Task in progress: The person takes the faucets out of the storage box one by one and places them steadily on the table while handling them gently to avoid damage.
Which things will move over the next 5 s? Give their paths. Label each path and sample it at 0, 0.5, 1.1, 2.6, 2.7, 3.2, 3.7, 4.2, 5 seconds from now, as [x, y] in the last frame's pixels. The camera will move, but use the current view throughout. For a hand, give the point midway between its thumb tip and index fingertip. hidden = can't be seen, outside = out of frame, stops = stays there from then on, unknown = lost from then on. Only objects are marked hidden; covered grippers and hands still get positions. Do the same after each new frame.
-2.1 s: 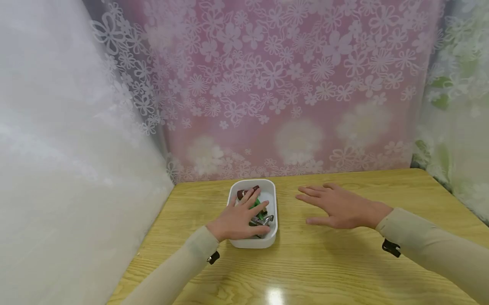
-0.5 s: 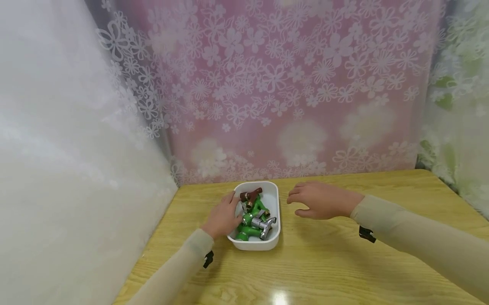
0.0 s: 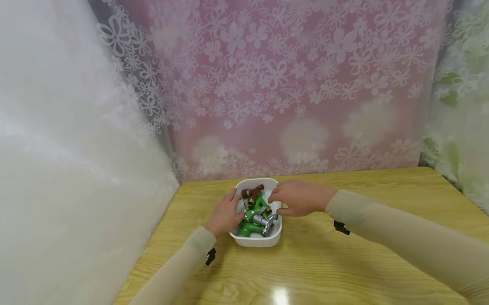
silver chrome faucet: [266, 223] [266, 223] [260, 220] [257, 221] [257, 221] [264, 214] [279, 204] [295, 204] [302, 207]
right hand: [278, 209] [267, 215] [260, 224] [259, 222] [257, 221] [261, 213] [278, 205] [295, 204] [300, 209]

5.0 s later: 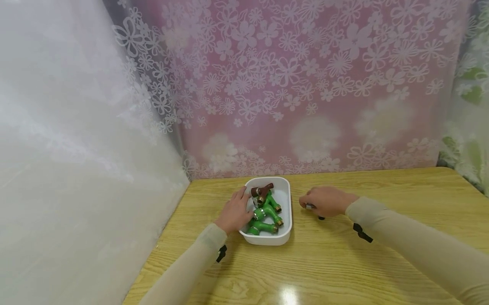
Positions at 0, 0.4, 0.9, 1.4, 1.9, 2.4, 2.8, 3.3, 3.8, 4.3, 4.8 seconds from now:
silver chrome faucet: [313, 207] [311, 208] [309, 205] [302, 206] [297, 207] [297, 205] [297, 206] stops
right hand: [310, 209] [309, 208] [308, 207] [301, 207] [299, 206] [297, 204] [297, 205] [300, 201] [293, 192] [273, 192] [261, 194]

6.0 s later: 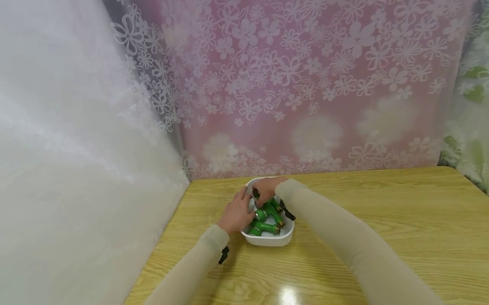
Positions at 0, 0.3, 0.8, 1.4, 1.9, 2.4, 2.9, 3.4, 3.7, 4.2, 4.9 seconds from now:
brown faucet: [258, 194] [258, 194] [261, 191] [266, 190] [280, 193] [297, 196] [308, 194] [318, 194] [323, 196] [327, 200] [330, 202]
right hand: [261, 200] [261, 198] [263, 198] [267, 197] [277, 202] [292, 203] [305, 201] [318, 204] [323, 204] [327, 208] [330, 210]

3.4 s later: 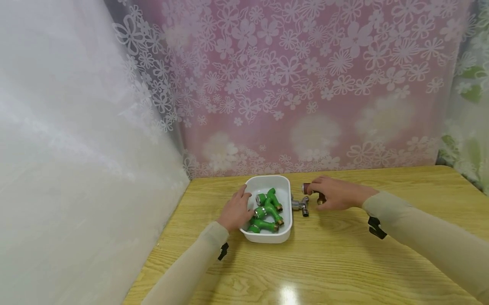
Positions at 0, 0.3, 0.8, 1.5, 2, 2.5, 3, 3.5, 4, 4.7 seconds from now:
brown faucet: [316, 192] [319, 194] [322, 198] stops
right hand: [315, 202] [321, 203] [325, 207] [328, 208] [325, 205] [323, 205] [323, 205] [323, 205] [323, 206] [320, 199]

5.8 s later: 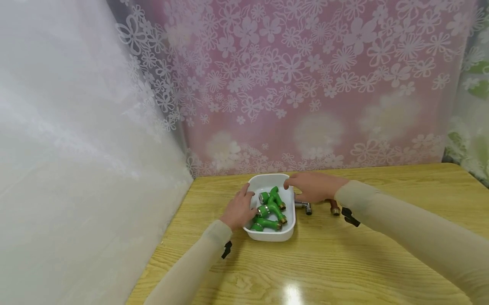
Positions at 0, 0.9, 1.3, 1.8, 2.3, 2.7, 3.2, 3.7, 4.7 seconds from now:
right hand: [293, 195] [274, 203] [269, 208] [268, 210] [268, 212] [269, 212] [269, 211] [269, 208] [272, 200]

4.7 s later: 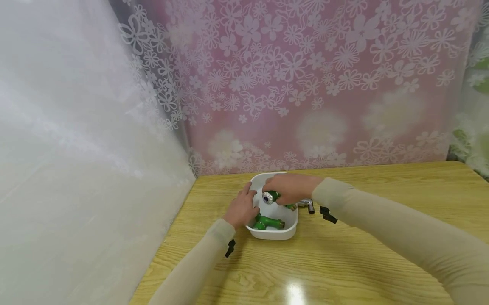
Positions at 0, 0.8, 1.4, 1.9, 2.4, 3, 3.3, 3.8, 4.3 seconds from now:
green faucet: [278, 199] [300, 196] [319, 194] [331, 194] [342, 194] [352, 195] [354, 196] stops
right hand: [274, 199] [294, 196] [313, 193] [326, 193] [335, 192] [344, 194] [349, 195] [352, 197] [354, 200]

